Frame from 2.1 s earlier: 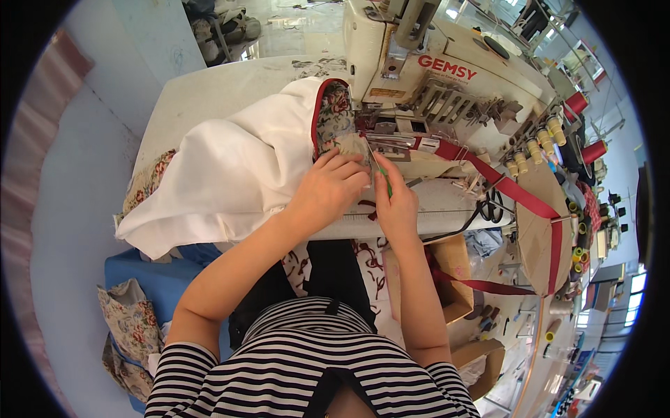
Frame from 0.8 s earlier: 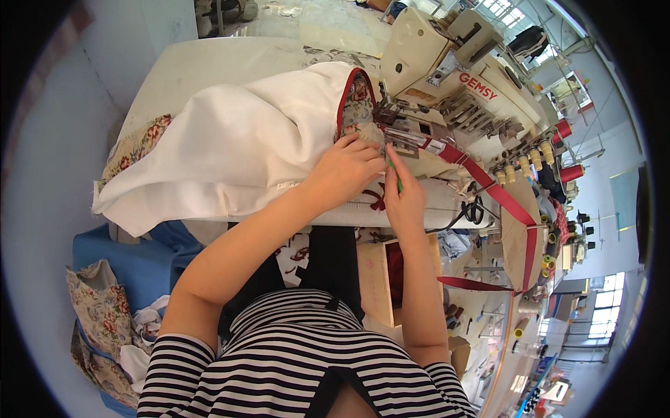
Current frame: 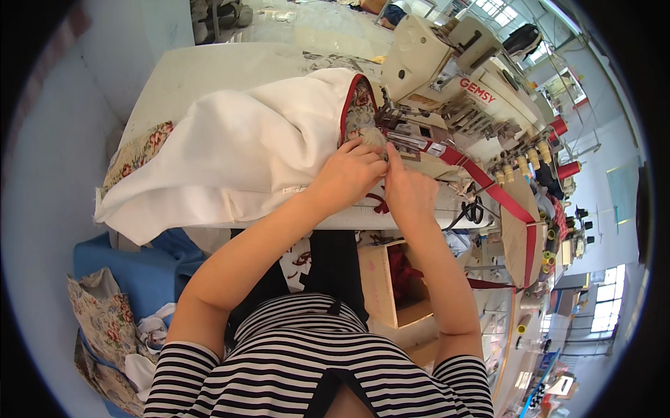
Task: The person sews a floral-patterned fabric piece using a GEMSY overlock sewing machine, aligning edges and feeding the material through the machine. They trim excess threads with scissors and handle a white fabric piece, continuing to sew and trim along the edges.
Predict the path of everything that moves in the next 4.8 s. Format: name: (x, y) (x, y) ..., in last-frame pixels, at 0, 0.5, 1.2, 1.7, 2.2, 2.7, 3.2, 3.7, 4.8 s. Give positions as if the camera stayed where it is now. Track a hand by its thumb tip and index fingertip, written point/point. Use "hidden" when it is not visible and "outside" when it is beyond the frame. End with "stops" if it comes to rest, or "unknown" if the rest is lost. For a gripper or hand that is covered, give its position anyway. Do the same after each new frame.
white and floral garment with red trim: (249, 148) (262, 140) (307, 133) (305, 138) (304, 140) (254, 136) (293, 129) (331, 134) (302, 136)
left hand: (377, 177)/(380, 170) (374, 172)/(380, 164) (336, 171)/(343, 139) (322, 135)/(324, 131) (318, 140)/(323, 138) (245, 227)/(254, 204) (228, 158)/(229, 155) (373, 180)/(384, 168) (346, 126)/(347, 119)
right hand: (392, 175)/(391, 144) (391, 176)/(394, 154) (411, 201)/(410, 197) (405, 186)/(403, 185) (391, 185)/(390, 182) (317, 191)/(319, 171) (348, 237)/(357, 202) (389, 192)/(388, 178) (353, 180)/(338, 174)

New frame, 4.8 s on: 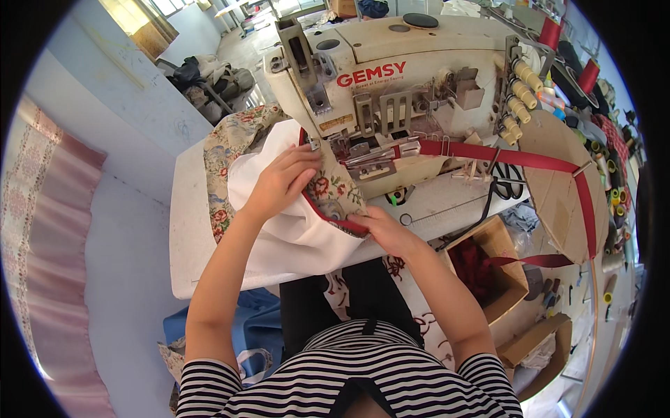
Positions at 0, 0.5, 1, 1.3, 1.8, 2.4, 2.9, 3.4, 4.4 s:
large black-handled scissors: (508, 181) (508, 181) (508, 181) (508, 181) (508, 181) (508, 181) (500, 178) (456, 290) (395, 255)
left hand: (312, 173)/(313, 165) (331, 224)/(334, 210) (312, 181)/(317, 169) (326, 239)/(313, 227) (324, 197)/(324, 179) (352, 262)/(344, 249) (350, 244)/(345, 230) (354, 238)/(355, 230) (355, 242)/(357, 233)
right hand: (348, 215)/(336, 214) (352, 243)/(341, 240) (350, 220)/(336, 219) (343, 208)/(334, 211) (351, 227)/(335, 226) (348, 228)/(348, 227) (499, 180)/(507, 176) (448, 285)/(454, 279) (389, 268)/(396, 263)

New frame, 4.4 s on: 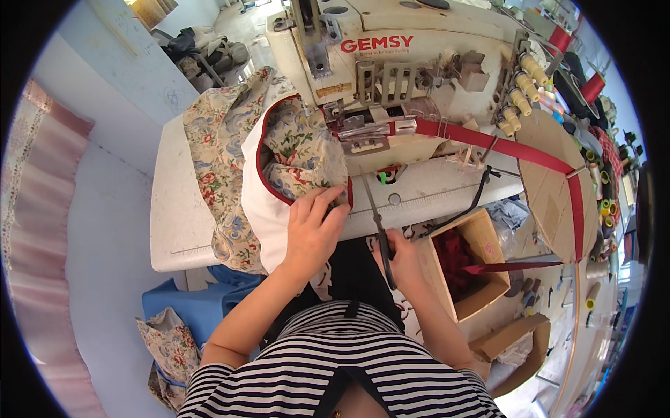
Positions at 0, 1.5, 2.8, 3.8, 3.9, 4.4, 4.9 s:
large black-handled scissors: (381, 235) (377, 239) (333, 203) (300, 201) (300, 196) (314, 181) (494, 215)
left hand: (341, 217)/(344, 208) (335, 167)/(335, 160) (317, 111)/(312, 103) (267, 102)/(263, 102) (261, 107)/(258, 107) (252, 124)/(248, 121) (191, 206)/(197, 203)
right hand: (373, 248)/(381, 243) (376, 258)/(387, 249) (351, 223)/(366, 216) (341, 212)/(337, 218) (338, 201)/(334, 213) (342, 187)/(341, 201) (489, 224)/(496, 229)

